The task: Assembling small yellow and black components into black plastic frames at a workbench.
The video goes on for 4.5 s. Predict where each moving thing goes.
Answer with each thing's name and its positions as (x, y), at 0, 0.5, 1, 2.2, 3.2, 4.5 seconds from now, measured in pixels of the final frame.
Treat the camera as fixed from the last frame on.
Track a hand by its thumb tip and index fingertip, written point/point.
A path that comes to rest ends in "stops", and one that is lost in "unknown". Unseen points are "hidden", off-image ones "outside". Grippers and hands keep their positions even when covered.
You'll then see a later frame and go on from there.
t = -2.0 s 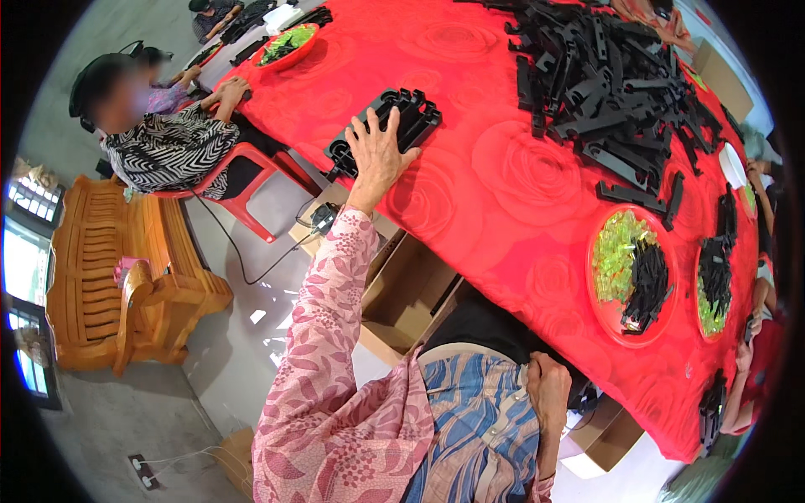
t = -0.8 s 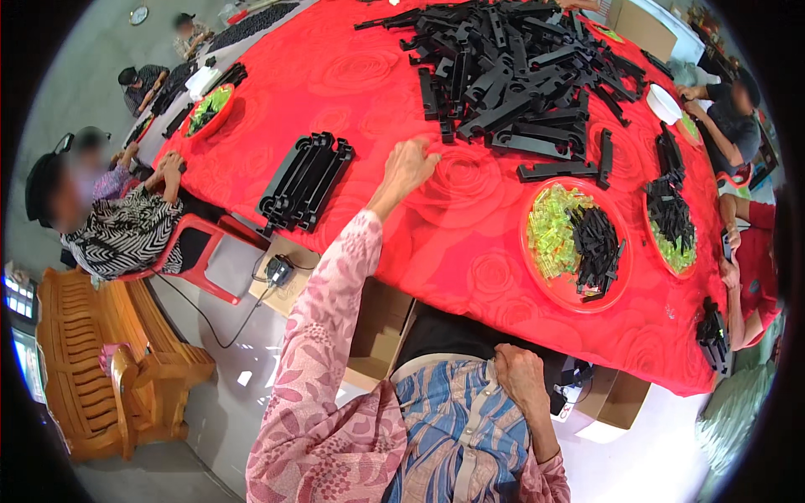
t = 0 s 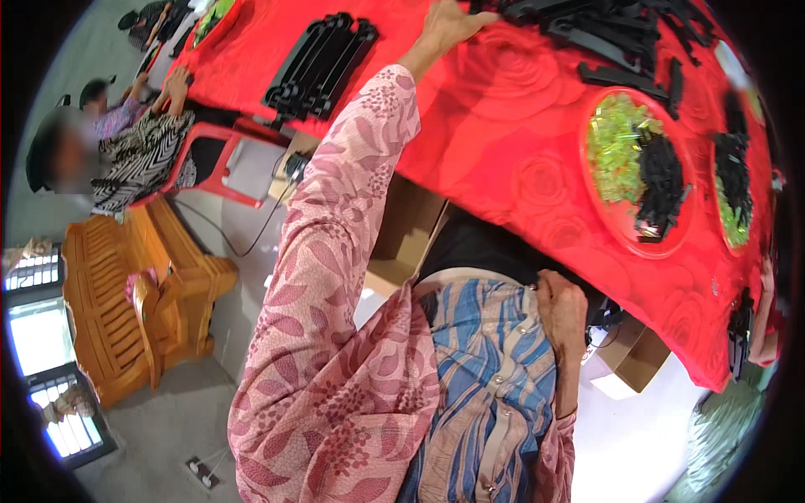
black plastic frame: (433, 217) (433, 217) (433, 217) hidden (417, 216) (319, 62)
left hand: (474, 17)/(449, 14) (361, 181)/(376, 179) (424, 239)/(418, 238) (457, 231)/(456, 232) (421, 256)/(420, 250) (313, 90)/(307, 94)

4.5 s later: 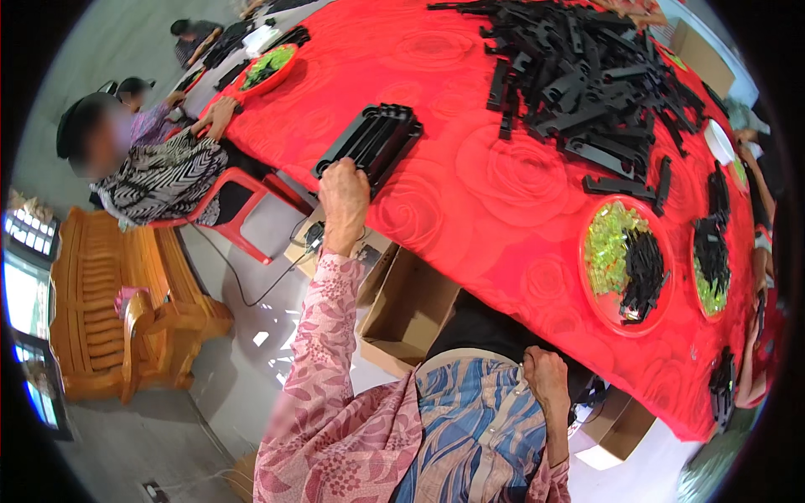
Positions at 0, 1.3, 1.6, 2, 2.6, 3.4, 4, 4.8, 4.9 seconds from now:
black plastic frame: (508, 112) (508, 112) (503, 101) (459, 202) (523, 325) (512, 355) (508, 326) (525, 320) (528, 319)
left hand: (358, 172)/(351, 173) (508, 135)/(487, 115) (500, 129)/(484, 124) (429, 220)/(426, 216) (483, 303)/(487, 286) (511, 347)/(531, 355) (509, 340)/(519, 316) (524, 337)/(537, 314) (527, 335)/(538, 309)
right hand: (529, 357)/(529, 355) (523, 356)/(524, 356) (523, 357)/(526, 356) (529, 365)/(531, 362) (563, 368)/(582, 343) (558, 313)/(556, 288) (630, 317)/(632, 310) stops

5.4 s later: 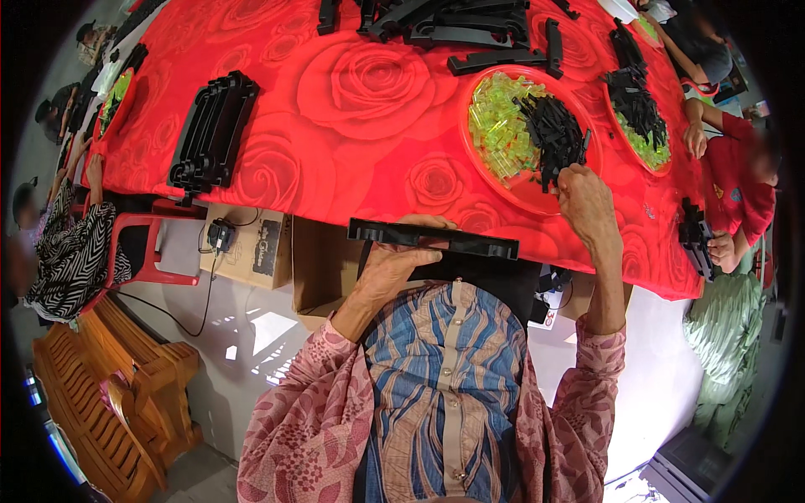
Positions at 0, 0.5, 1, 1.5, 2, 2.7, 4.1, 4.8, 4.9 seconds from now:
black plastic frame: (434, 239) (440, 240) (434, 240) (438, 238) (442, 262) (433, 263) (447, 238) (433, 239) (433, 240)
small yellow-green vial: hidden hidden hidden (557, 170) (476, 270) (456, 278) hidden hidden hidden
left hand: (436, 258)/(439, 225) (443, 260)/(448, 226) (436, 259)/(439, 226) (441, 257)/(444, 229) (443, 286)/(451, 246) (428, 283)/(428, 237) (426, 254)/(442, 238) (418, 256)/(436, 240) (419, 255)/(434, 239)
right hand: (563, 189)/(564, 186) (566, 190)/(568, 188) (558, 194)/(562, 191) (561, 182)/(561, 164) (482, 272)/(484, 252) (469, 280)/(474, 274) (454, 253)/(455, 245) (441, 273)/(440, 243) (439, 269)/(441, 239)

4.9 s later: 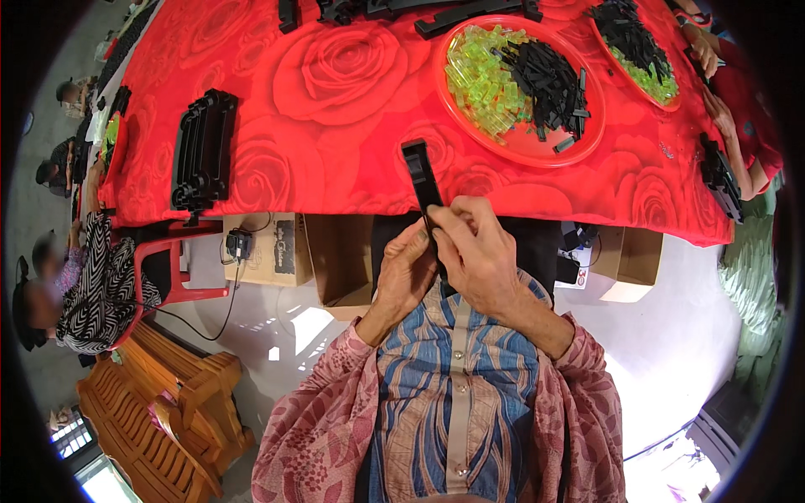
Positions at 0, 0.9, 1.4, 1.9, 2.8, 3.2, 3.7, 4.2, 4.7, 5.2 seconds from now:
black plastic frame: (431, 214) (419, 215) (415, 221) (404, 222) (415, 227) (400, 224) (428, 268) (435, 276) (441, 278) (442, 277)
small yellow-green vial: hidden (419, 223) (414, 231) (405, 230) (420, 235) (407, 225) (439, 274) (446, 285) stops
left hand: (421, 232)/(436, 212) (411, 237)/(421, 217) (411, 248)/(414, 227) (402, 242)/(401, 219) (423, 248)/(421, 223) (403, 237)/(398, 206) (441, 285)/(440, 249) (449, 295)/(451, 267) stops
right hand: (441, 243)/(435, 212) (434, 236)/(436, 208) (429, 247)/(431, 220) (427, 247)/(427, 221) (434, 241)/(443, 223) (441, 262)/(441, 232) (457, 297)/(450, 267) (471, 312)/(458, 287) (478, 314)/(470, 293) (477, 315)/(470, 289)

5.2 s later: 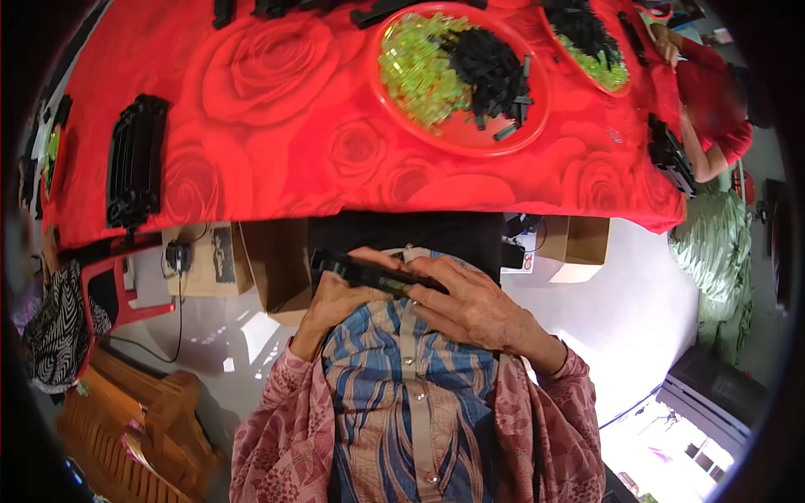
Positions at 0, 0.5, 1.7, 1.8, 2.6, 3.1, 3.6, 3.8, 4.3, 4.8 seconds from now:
black plastic frame: (382, 278) (391, 279) (391, 269) (391, 269) (390, 267) (376, 265) (373, 263) (374, 265) stops
small yellow-green vial: (392, 285) (391, 284) (392, 276) (391, 276) (391, 273) (385, 272) (378, 272) (379, 275) (384, 282) hidden
small black strip: hidden hidden hidden hidden (468, 163) (418, 283) (395, 278) (393, 280) (388, 277) (382, 273)
left hand: (392, 295)/(392, 266) (390, 297)/(389, 266) (390, 288)/(387, 260) (390, 287)/(388, 261) (387, 286)/(386, 251) (379, 285)/(382, 245) (370, 285)/(381, 251) (372, 286)/(383, 250) (372, 291)/(389, 251) (373, 290)/(390, 251)
right hand: (423, 314)/(413, 288) (518, 129)/(513, 125) (471, 98)/(480, 94) (475, 98)/(481, 95) (477, 169)/(465, 165) (439, 286)/(439, 274) (425, 302)/(410, 280) (432, 316)/(409, 287) (424, 309)/(404, 288) (412, 303)/(394, 282)

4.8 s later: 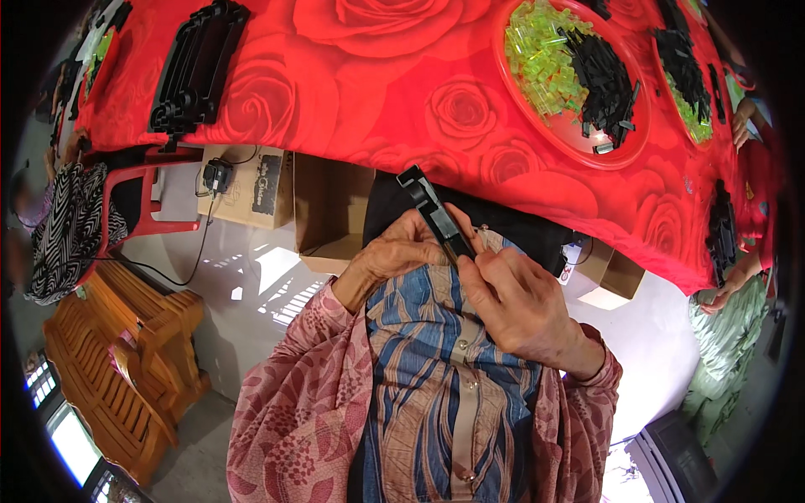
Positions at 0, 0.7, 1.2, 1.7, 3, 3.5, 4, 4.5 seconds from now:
black plastic frame: (452, 241) (460, 245) (456, 246) (457, 245) (458, 253) (461, 256) (456, 255) (450, 257)
small black strip: (462, 249) (467, 252) (465, 253) (464, 254) (463, 258) (466, 262) (462, 261) (456, 266)
left hand: (443, 263)/(467, 227) (447, 272)/(476, 231) (458, 274)/(479, 232) (456, 276)/(477, 237) (459, 286)/(475, 253) (461, 289)/(479, 259) (459, 289)/(477, 260) (454, 293)/(475, 252)
right hand: (481, 288)/(474, 263) (491, 294)/(479, 268) (491, 301)/(477, 266) (493, 306)/(471, 270) (496, 300)/(483, 287) (496, 308)/(487, 297) (494, 307)/(488, 294) (486, 305)/(481, 295)

